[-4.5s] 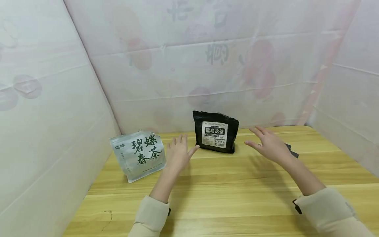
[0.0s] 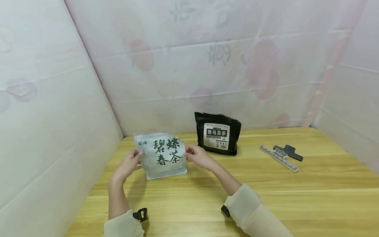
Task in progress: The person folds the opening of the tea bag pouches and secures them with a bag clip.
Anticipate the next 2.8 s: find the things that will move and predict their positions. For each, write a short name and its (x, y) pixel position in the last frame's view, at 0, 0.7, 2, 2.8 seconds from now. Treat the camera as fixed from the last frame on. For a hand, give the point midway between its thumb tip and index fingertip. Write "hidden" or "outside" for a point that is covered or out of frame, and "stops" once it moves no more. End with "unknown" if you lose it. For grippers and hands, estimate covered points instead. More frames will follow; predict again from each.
white tea pouch with green characters: (162, 155) (174, 154) (186, 155) (186, 155)
left hand: (147, 154) (159, 151) (171, 152) (175, 138)
right hand: (189, 155) (202, 155) (214, 155) (210, 138)

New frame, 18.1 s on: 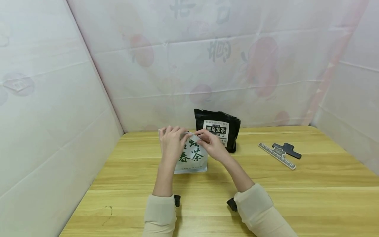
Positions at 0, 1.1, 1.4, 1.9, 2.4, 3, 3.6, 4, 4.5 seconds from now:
right hand: (201, 139) (202, 141) (202, 141) (203, 143) (203, 143) (205, 145) (205, 144) (204, 143) (209, 137)

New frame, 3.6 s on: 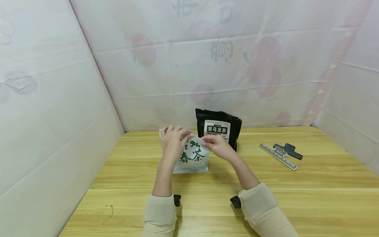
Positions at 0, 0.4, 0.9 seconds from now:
right hand: (206, 144) (205, 143) (211, 136)

